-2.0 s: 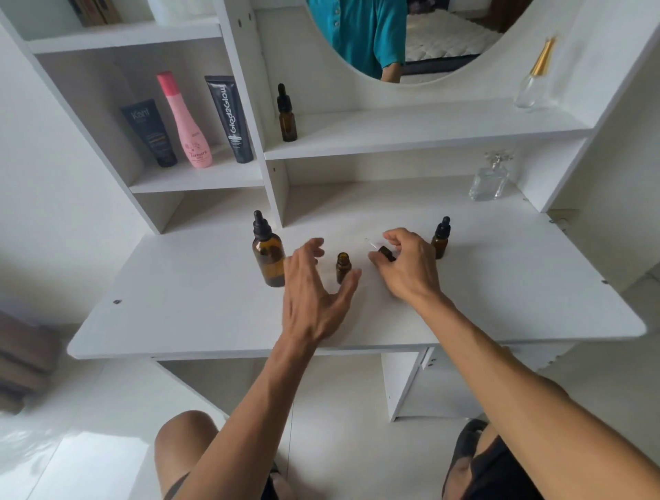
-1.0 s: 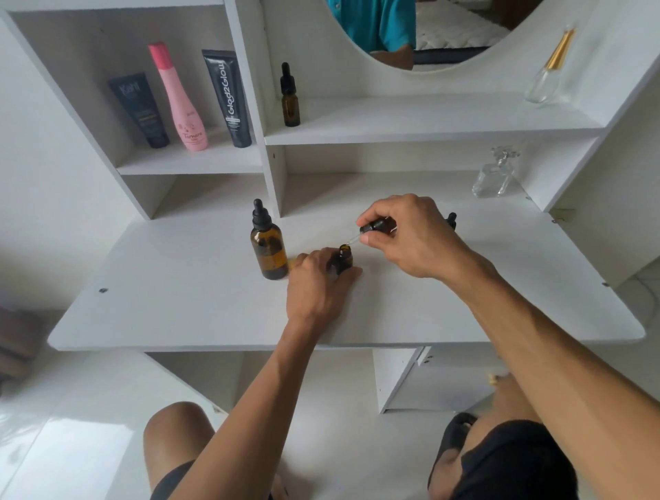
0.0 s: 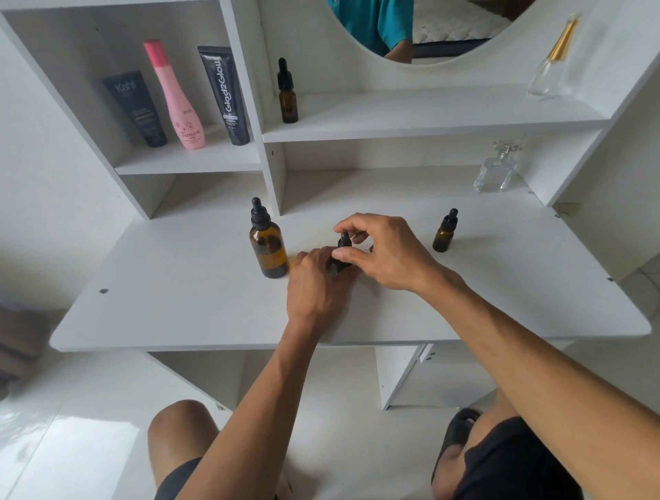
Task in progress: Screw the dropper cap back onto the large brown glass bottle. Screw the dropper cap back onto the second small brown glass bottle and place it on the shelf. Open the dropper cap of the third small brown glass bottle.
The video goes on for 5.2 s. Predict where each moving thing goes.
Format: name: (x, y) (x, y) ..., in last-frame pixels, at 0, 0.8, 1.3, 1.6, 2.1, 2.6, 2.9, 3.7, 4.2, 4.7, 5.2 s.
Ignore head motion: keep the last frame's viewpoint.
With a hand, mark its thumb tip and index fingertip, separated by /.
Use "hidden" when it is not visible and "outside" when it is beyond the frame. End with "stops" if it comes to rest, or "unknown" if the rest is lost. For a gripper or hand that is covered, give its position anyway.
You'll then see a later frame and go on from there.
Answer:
small brown glass bottle: (341, 262) (341, 260) (341, 262) (341, 262) (344, 261) (360, 155) (334, 104) (322, 106) stops
small black dropper cap: (344, 242) (345, 243) (344, 243) (345, 243) (346, 243) (370, 119) (337, 67) (322, 73) stops
left hand: (354, 261)/(341, 271) (356, 261)/(344, 270) (353, 262)/(343, 268) (354, 261)/(341, 271) (359, 267)/(345, 266) (355, 249)/(335, 226) (355, 245)/(335, 223) (355, 246)/(335, 223) (352, 251)/(337, 230) stops
right hand: (336, 250)/(335, 231) (341, 249)/(335, 228) (339, 253)/(334, 230) (336, 251)/(339, 231) (337, 257)/(342, 242) (359, 128)/(365, 116) (327, 77)/(335, 71) (311, 84)/(323, 69) (376, 131)/(385, 113) (438, 219)/(459, 188) (436, 228)/(443, 217)

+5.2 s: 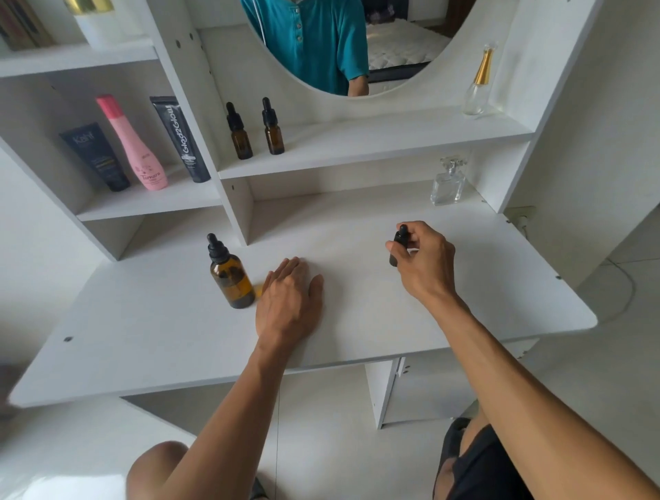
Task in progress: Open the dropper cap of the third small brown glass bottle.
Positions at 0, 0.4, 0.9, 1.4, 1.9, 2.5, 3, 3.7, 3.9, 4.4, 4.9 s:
short small brown glass bottle: (396, 256) (334, 267) (307, 283) (305, 280) (306, 279) stops
small black dropper cap: (402, 236) (337, 244) (310, 265) (310, 262) (310, 261) (311, 261) (312, 260) (331, 214) (357, 235) (369, 255) (368, 257)
left hand: (316, 275)/(301, 259) (330, 284)/(309, 259) (314, 287)/(313, 274) (315, 283)/(305, 297) (317, 281)/(305, 295) (321, 280)/(305, 294) (322, 280)/(308, 293) (324, 280)/(314, 274) (324, 279)/(314, 274) (323, 285)/(316, 283) (324, 285)/(315, 279)
right hand: (392, 245)/(397, 233) (327, 257)/(331, 242) (305, 277)/(305, 259) (298, 269)/(305, 258) (297, 267)/(301, 251) (301, 271)/(299, 246) (303, 273)/(299, 254) (317, 224)/(314, 215) (345, 242)/(348, 229) (356, 258)/(361, 251) (351, 262)/(361, 246)

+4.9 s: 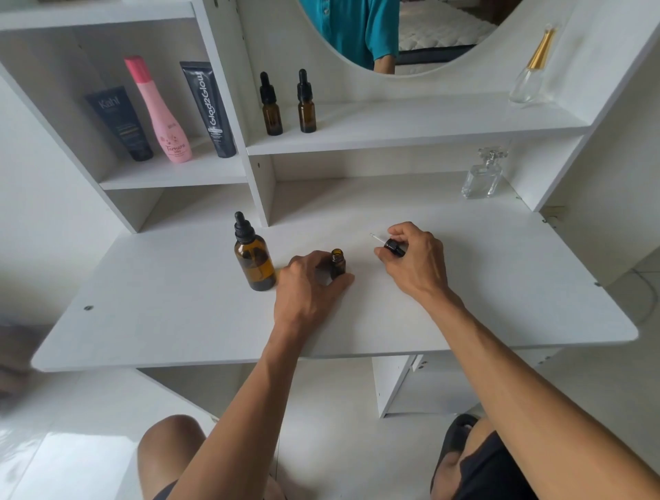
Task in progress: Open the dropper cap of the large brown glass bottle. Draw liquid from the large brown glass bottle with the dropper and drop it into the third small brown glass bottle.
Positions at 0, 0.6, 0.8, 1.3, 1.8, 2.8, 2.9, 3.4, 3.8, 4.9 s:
large black dropper cap with glass pipette: (242, 228) (242, 228) (242, 228) (244, 225) (243, 203) (240, 211) (242, 219) (241, 217) (237, 179) (350, 192)
left hand: (349, 273)/(339, 266) (320, 288)/(307, 284) (267, 272)/(239, 278) (268, 260)/(245, 240) (270, 259)/(246, 236) stops
right hand: (376, 252)/(388, 235) (363, 233)/(371, 213) (301, 229)/(306, 214) (228, 232)/(241, 218) (233, 210)/(232, 198) (226, 190)/(234, 204) (228, 199)/(235, 213) (228, 199)/(231, 208) (226, 155)/(229, 160) (346, 167)/(343, 176)

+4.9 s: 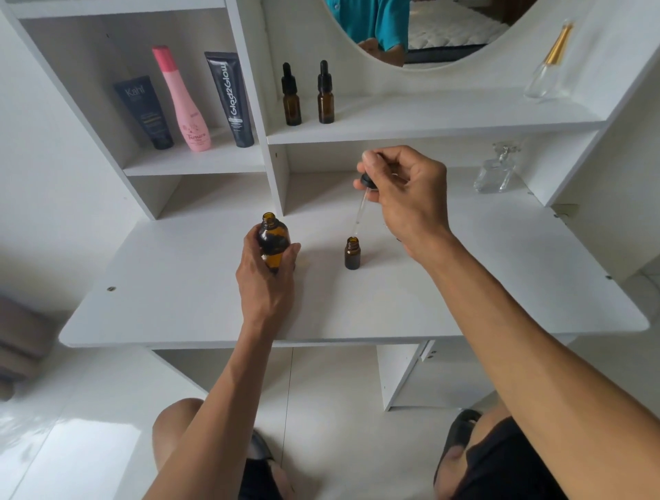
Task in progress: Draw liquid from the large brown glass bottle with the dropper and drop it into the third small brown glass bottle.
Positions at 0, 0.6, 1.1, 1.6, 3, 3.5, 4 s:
large black dropper cap with glass pipette: (369, 179) (367, 186) (364, 189) (359, 193) (274, 144) (260, 161) (264, 203)
right hand: (367, 154)/(364, 163) (365, 162)/(362, 172) (359, 167)/(358, 177) (355, 170)/(354, 182) (273, 118)/(266, 122) (254, 135)/(248, 144) (256, 182)/(254, 194)

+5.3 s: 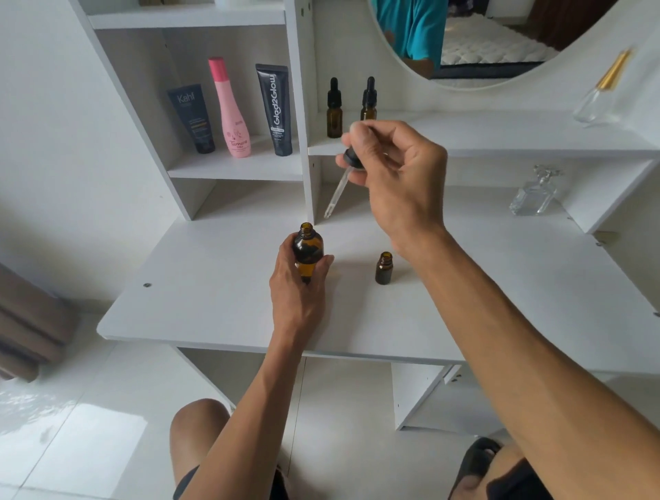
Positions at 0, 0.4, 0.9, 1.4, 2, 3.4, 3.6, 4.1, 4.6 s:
large black dropper cap with glass pipette: (354, 157) (419, 192) (417, 203) (408, 207) (402, 209) (317, 152) (310, 160) (305, 179) (304, 214)
right hand: (359, 131)/(353, 135) (426, 168)/(420, 173) (422, 181)/(417, 186) (412, 185)/(406, 193) (404, 184)/(401, 197) (319, 123)/(311, 125) (310, 131)/(301, 134) (302, 153)/(296, 161) (298, 191)/(295, 200)

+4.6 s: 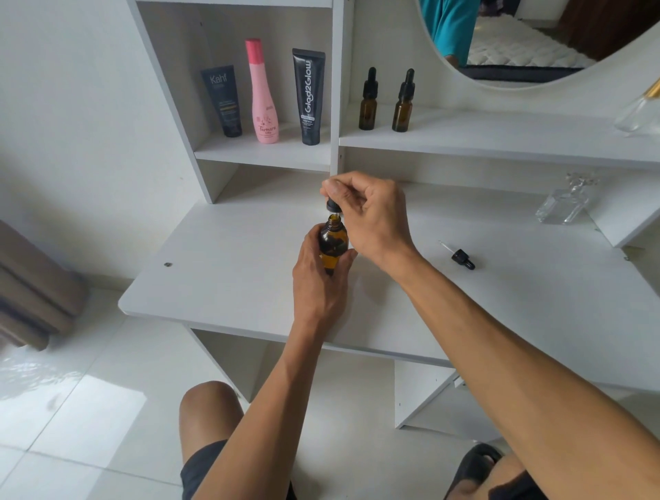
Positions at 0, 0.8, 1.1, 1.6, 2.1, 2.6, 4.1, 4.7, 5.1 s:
large black dropper cap with glass pipette: (334, 204) (335, 203) (341, 186) (379, 148) (457, 181) (455, 203) (432, 206) (430, 206) (435, 181)
right hand: (331, 181)/(326, 190) (331, 182)/(327, 185) (339, 162)/(336, 164) (388, 120)/(380, 124) (472, 158)/(460, 162) (465, 179)/(459, 184) (432, 177)/(428, 193) (428, 177)/(427, 195) (437, 152)/(436, 161)

